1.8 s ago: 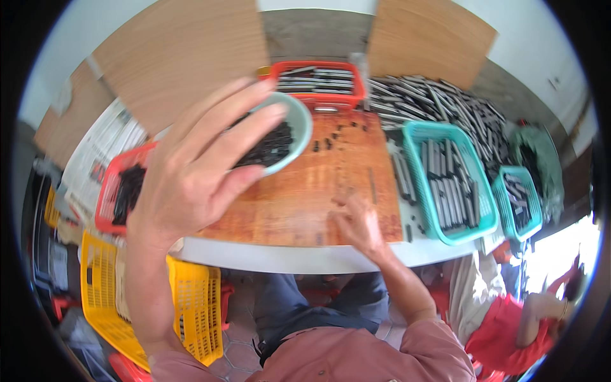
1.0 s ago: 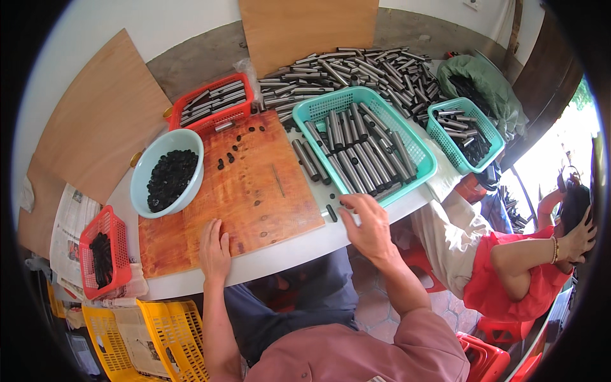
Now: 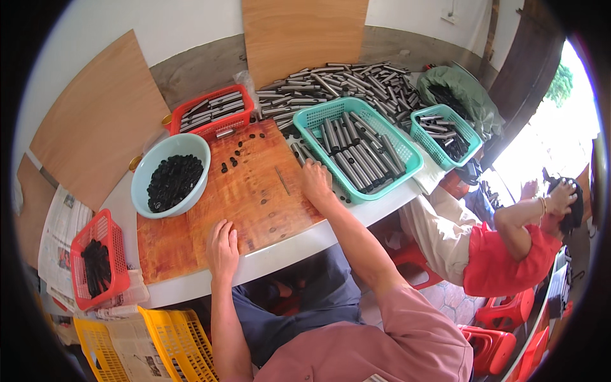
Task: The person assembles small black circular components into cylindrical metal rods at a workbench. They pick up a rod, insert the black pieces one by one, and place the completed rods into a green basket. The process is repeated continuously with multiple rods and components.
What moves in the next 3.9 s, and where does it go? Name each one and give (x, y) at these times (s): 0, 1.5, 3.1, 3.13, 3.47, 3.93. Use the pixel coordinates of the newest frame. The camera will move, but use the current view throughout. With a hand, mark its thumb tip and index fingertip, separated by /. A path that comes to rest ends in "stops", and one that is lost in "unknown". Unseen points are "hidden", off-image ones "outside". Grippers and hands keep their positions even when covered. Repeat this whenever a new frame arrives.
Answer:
steel cylindrical rod with black fittings: (300, 158) (234, 224) (227, 219) stops
left hand: (233, 231)/(230, 223) (231, 210)/(241, 200) (224, 214)/(232, 203) stops
right hand: (307, 176)/(311, 167) (262, 252)/(259, 235) (249, 203)/(249, 200) (249, 203)/(249, 200) (272, 180)/(272, 178) (294, 177)/(297, 178)

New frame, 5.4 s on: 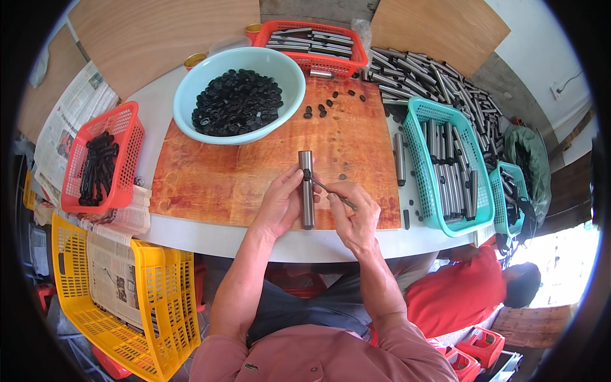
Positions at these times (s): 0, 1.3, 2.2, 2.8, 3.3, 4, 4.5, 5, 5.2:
thin metal pick tool: (334, 194) (353, 184) (380, 175) stops
bunch of small black oval pieces: (325, 106) (325, 106) (325, 106) (325, 106) (316, 111) (324, 141) stops
left hand: (301, 170)/(314, 162) (298, 172)/(308, 161) (293, 168)/(305, 156) (292, 165)/(303, 158) (297, 168)/(309, 159) (290, 165)/(304, 158) stops
right hand: (335, 193)/(331, 184) (353, 182)/(349, 176) outside (351, 102)/(354, 90) (316, 102)/(322, 95) (344, 143)/(343, 130) (324, 159)/(328, 153) (334, 161)/(334, 156) (328, 163)/(328, 158)

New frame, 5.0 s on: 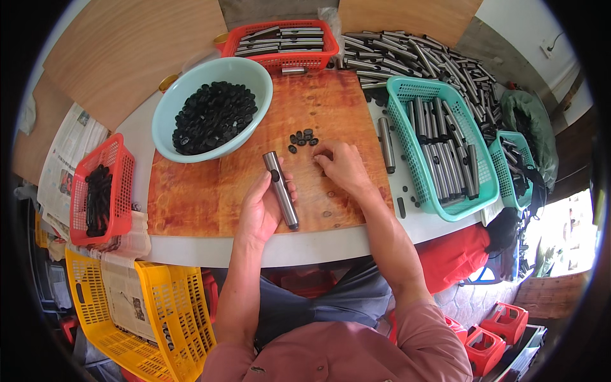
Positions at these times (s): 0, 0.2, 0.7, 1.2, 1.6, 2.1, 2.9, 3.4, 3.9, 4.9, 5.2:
steel cylindrical rod with black fittings: (281, 191) (280, 191) (281, 191) (282, 191) (283, 190) (287, 190) (287, 193) (285, 202) stops
small black oval button: (316, 158) (307, 162) (310, 160) (315, 160) (314, 163) (291, 171) (291, 180) hidden hidden hidden hidden
left hand: (267, 171)/(281, 160) (268, 172)/(281, 160) (268, 172)/(281, 160) (267, 171)/(283, 160) (270, 173)/(284, 161) (274, 174)/(288, 164) (278, 174)/(290, 166) (277, 178)/(292, 183) (279, 177)/(295, 187) (280, 175)/(297, 188) (282, 175)/(299, 191)
right hand: (316, 158)/(317, 152) (310, 161)/(311, 156) (314, 157)/(314, 153) (322, 162)/(315, 153) (319, 166)/(318, 154) (301, 178)/(298, 163) (292, 185)/(287, 170) (288, 170)/(285, 159) (290, 169)/(288, 155) stops

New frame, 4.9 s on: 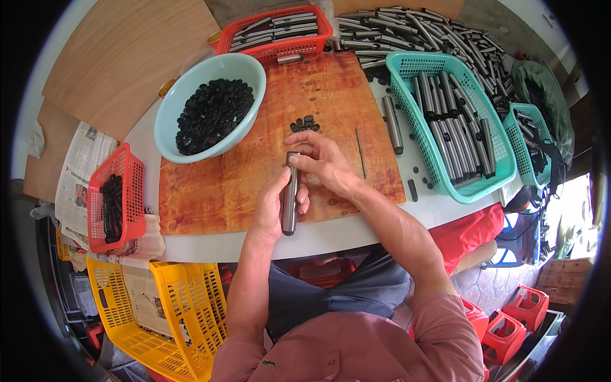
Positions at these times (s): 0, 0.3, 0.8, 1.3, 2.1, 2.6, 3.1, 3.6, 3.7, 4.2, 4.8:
steel cylindrical rod with black fittings: (290, 194) (291, 193) (291, 189) (291, 192) (283, 179) (277, 168) (277, 167) (274, 165) (273, 165) (260, 155) (265, 161)
left hand: (281, 165)/(301, 177) (283, 165)/(302, 180) (279, 166)/(295, 176) (282, 166)/(301, 177) (291, 187)/(287, 172) (274, 176)/(271, 157) (274, 176)/(270, 156) (272, 173)/(268, 154) (271, 172)/(267, 153) (264, 164)/(261, 145) (269, 167)/(266, 149)
right hand: (291, 158)/(288, 142) (292, 158)/(289, 143) (295, 153)/(289, 137) (292, 158)/(289, 141) (297, 158)/(289, 149) (288, 154)/(287, 148) (286, 155)/(287, 149) (283, 154)/(284, 148) (281, 153)/(282, 148) (268, 142)/(269, 137) (275, 147)/(276, 140)

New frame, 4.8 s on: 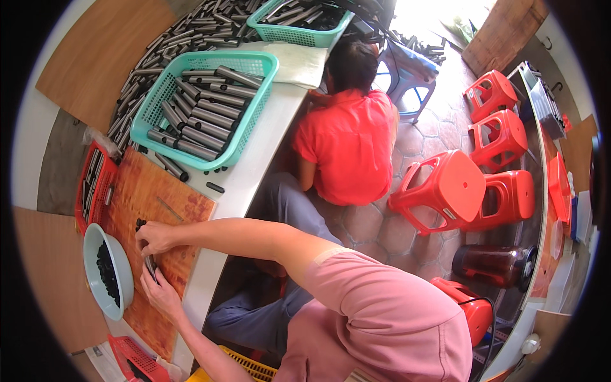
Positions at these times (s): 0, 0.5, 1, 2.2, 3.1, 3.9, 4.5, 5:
steel cylindrical rod with black fittings: (151, 268) (155, 266) (157, 265) (157, 264) (156, 264) (154, 263) (159, 252) (161, 253)
left hand: (155, 270)/(144, 262) (160, 270)/(147, 263) (161, 270)/(149, 263) (161, 270)/(150, 263) (160, 270)/(149, 262) (157, 266)/(150, 258) (165, 262)/(152, 254) (166, 262)/(154, 255)
right hand: (145, 256)/(144, 251) (148, 256)/(149, 249) (151, 255)/(151, 248) (151, 254)/(152, 248) (151, 252)/(150, 246) (150, 247)/(150, 242) (157, 239)/(153, 237) (163, 240)/(156, 239)

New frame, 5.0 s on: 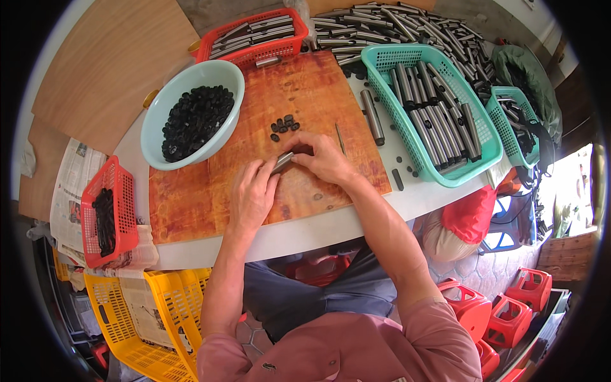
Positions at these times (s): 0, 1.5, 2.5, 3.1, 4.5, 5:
steel cylindrical rod with black fittings: (280, 164) (280, 175) (271, 183) (271, 175) (251, 173) (239, 172)
left hand: (275, 175)/(273, 159) (283, 181)/(279, 169) (278, 187)/(274, 176) (278, 181)/(272, 170) (243, 156)/(254, 153) (234, 147)/(248, 149)
right hand: (295, 157)/(287, 148) (279, 153)/(285, 153) (273, 149)/(276, 145) (269, 138)/(275, 142) (271, 124)/(278, 135) (266, 120)/(271, 127)

